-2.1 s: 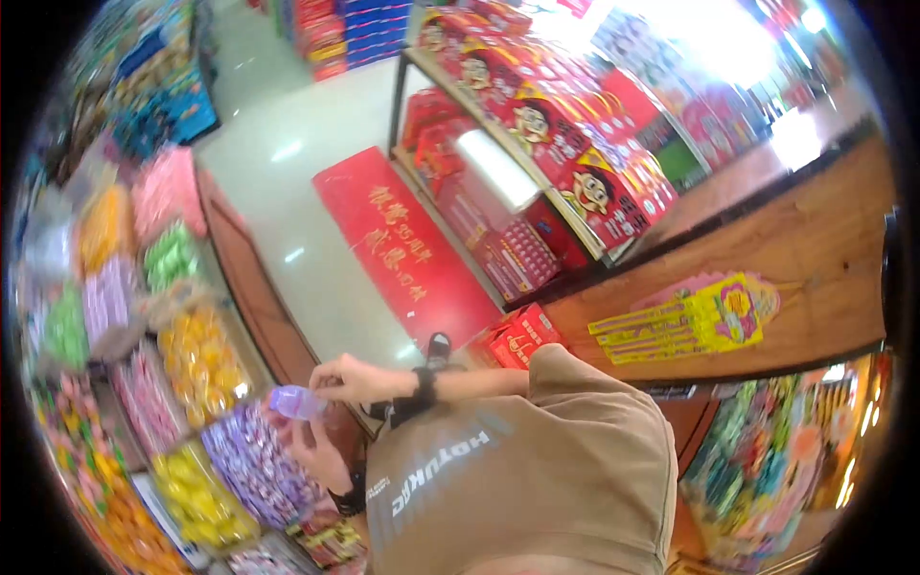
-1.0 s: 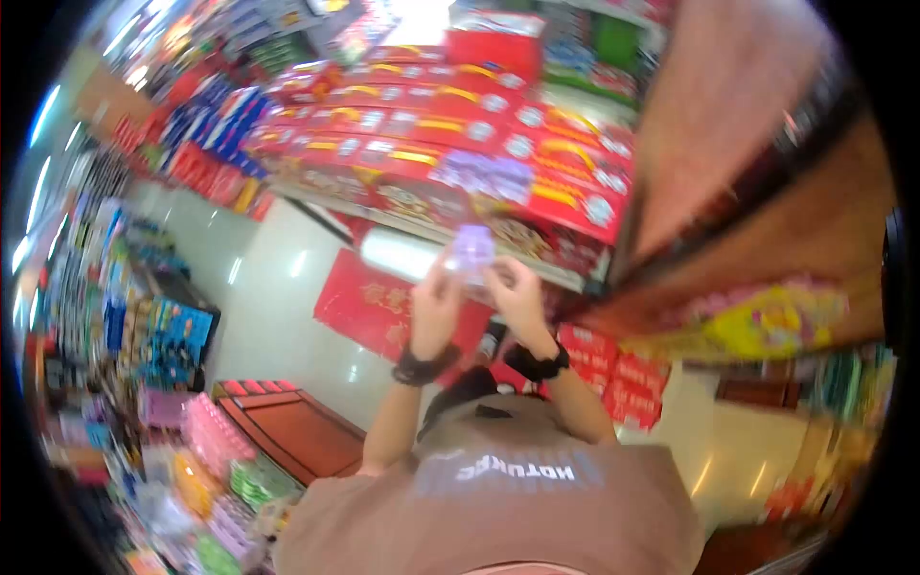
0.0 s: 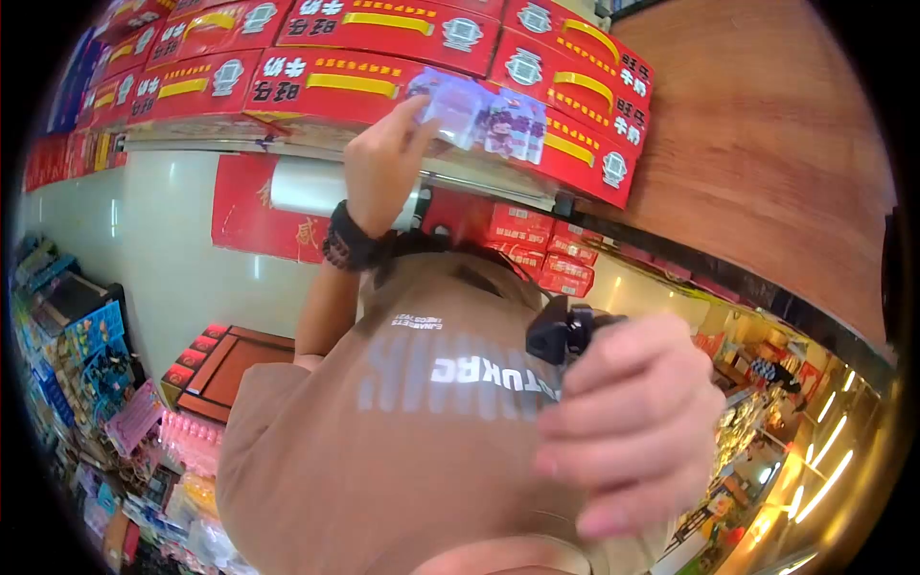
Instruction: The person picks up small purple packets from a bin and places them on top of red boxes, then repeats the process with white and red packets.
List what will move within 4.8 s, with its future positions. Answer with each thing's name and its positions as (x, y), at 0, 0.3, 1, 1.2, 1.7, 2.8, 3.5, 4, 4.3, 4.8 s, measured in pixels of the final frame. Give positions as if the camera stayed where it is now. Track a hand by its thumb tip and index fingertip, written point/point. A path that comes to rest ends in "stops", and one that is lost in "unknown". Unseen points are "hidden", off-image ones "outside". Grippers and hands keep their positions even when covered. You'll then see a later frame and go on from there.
small purple packet: hidden hidden hidden hidden hidden hidden hidden (424, 516) (420, 504) (409, 492)
left hand: (433, 125)/(424, 101) (445, 135)/(439, 108) (471, 202)/(483, 174) (464, 276)/(465, 257) (441, 386)/(428, 372) (449, 522)/(447, 523) (430, 520)/(429, 523) (435, 528)/(431, 526) (433, 518)/(428, 518) (416, 506)/(408, 503)
right hand: (604, 530)/(574, 503) outside/(375, 562) (493, 397)/(469, 398) (483, 379)/(471, 377) (461, 380)/(448, 373) (431, 517)/(428, 517) (418, 523)/(415, 525) (423, 529)/(425, 532) (425, 521)/(421, 521) (411, 509)/(403, 505)

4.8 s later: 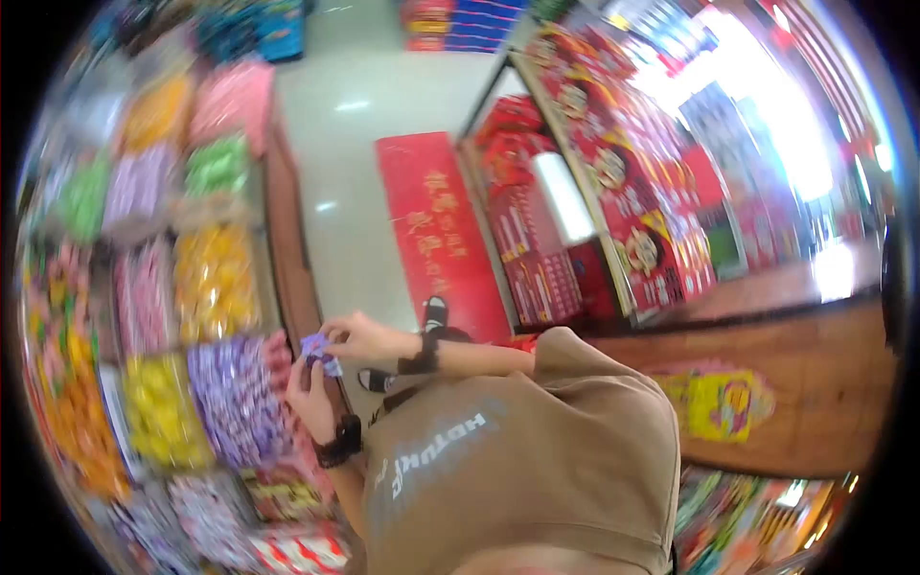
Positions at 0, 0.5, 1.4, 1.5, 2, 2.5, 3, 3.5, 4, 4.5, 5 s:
small purple packet: (319, 354) (464, 231) (655, 196) (654, 190) (664, 195) (665, 202) (661, 198) (661, 198) hidden hidden hidden
left hand: (317, 363)/(311, 352) (476, 230)/(468, 212) (665, 186)/(666, 182) (667, 186)/(667, 183) (668, 184)/(668, 181) (673, 193)/(676, 190) (651, 178)/(657, 177) (597, 218)/(600, 214) (511, 230)/(504, 225) (323, 359)/(319, 353) (277, 424)/(268, 423)
right hand: (326, 349)/(320, 337) (497, 224)/(493, 217) (663, 200)/(670, 198) (666, 204)/(671, 203) (690, 209)/(693, 211) (688, 212)/(697, 216) (675, 211)/(687, 213) (649, 203)/(652, 196) (522, 231)/(514, 221) (380, 352)/(366, 347) (285, 396)/(278, 395)

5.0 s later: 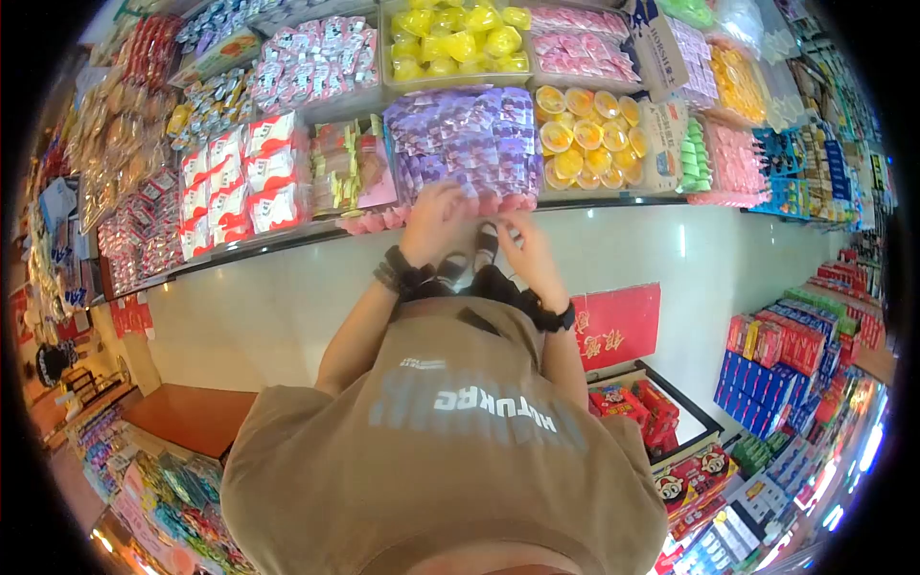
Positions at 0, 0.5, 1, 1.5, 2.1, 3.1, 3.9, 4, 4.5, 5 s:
small purple packet: hidden hidden (475, 97) (475, 113) (500, 200) (580, 503) outside stops
left hand: (462, 204)/(464, 191) (476, 108)/(471, 89) (473, 95)/(466, 83) (470, 112)/(462, 98) (483, 208)/(484, 203) (577, 502)/(587, 499) (566, 573)/(569, 574) (566, 573)/(569, 573) (573, 569)/(574, 573) (585, 483)/(587, 484)
right hand: (500, 230)/(499, 217) (488, 108)/(488, 91) (485, 98)/(481, 84) (484, 114)/(482, 115) (507, 212)/(510, 212) (576, 509)/(577, 504) (561, 574)/outside outside (553, 570)/(555, 574) (554, 568)/(553, 574)

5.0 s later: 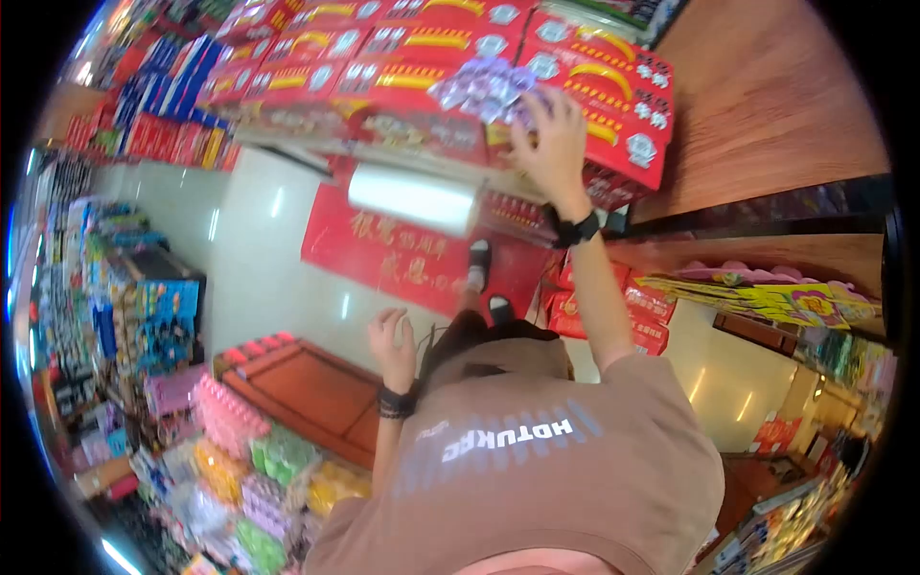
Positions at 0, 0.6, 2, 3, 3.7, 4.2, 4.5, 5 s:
small purple packet: hidden hidden (432, 564) (394, 561) (402, 453) (476, 343) (495, 252) (518, 83)
left hand: (406, 322)/(404, 314) (398, 428)/(396, 423) (437, 567)/(434, 570) (406, 559)/(402, 556) (396, 463)/(389, 452) (468, 369)/(458, 347) (482, 284)/(477, 256) (503, 107)/(498, 83)
right hand: (519, 123)/(527, 98) (402, 401)/(397, 399) (426, 566)/(425, 564) (386, 567)/(382, 566) (404, 455)/(407, 449) (487, 347)/(486, 344) (503, 262)/(503, 247) (524, 92)/(535, 70)

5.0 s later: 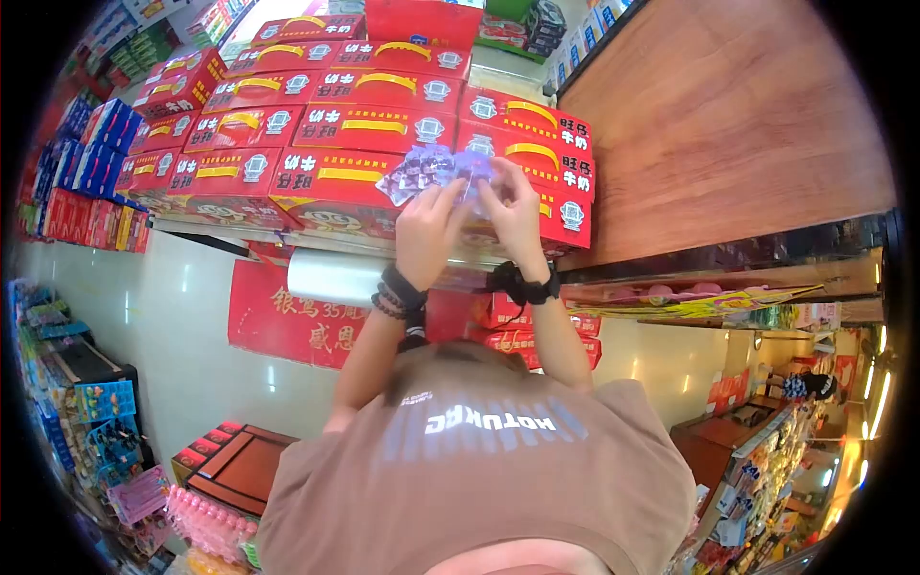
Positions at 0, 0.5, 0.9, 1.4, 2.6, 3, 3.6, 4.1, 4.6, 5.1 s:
small purple packet: (476, 178) (480, 191) (491, 194) (497, 201) (441, 385) (399, 519) outside outside hidden hidden
left hand: (467, 205)/(462, 182) (451, 214)/(452, 204) (478, 230)/(487, 213) (489, 240)/(500, 221) (439, 410)/(435, 403) (404, 539)/(401, 532) outside outside outside outside
right hand: (481, 185)/(489, 162) (507, 187)/(509, 175) (504, 228)/(504, 203) (508, 237)/(518, 218) (442, 379)/(436, 375) (407, 519)/(407, 515) outside outside outside outside

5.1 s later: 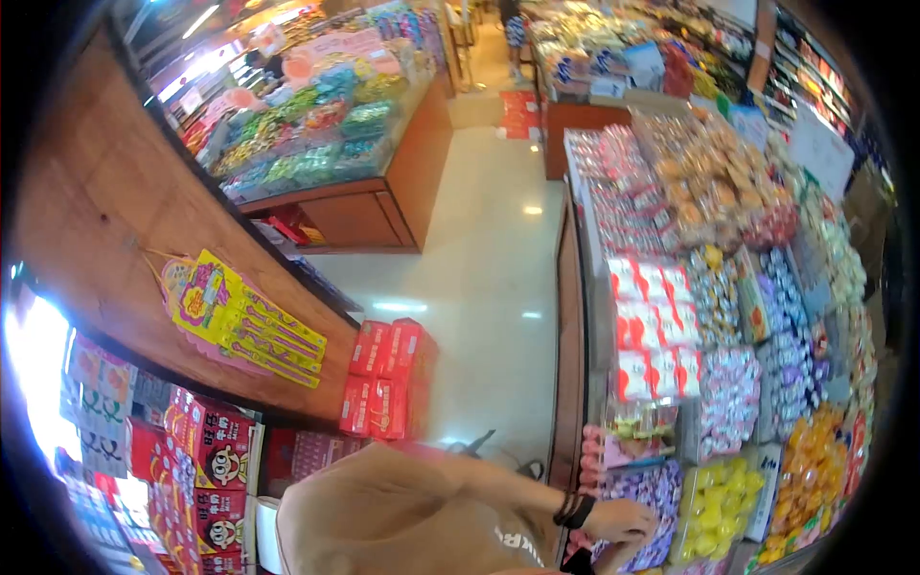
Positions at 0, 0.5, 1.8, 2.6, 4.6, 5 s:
small purple packet: hidden hidden (175, 479) (239, 517) hidden hidden
left hand: (638, 538)/(644, 533) (373, 404)/(380, 402) (179, 468)/(173, 468) (255, 514)/(256, 523) (209, 518)/(202, 520) (193, 480)/(184, 485)
right hand: (647, 518)/(652, 514) (433, 428)/(432, 427) (187, 473)/(177, 466) (241, 504)/(238, 518) (197, 530)/(194, 531) (207, 481)/(205, 486)

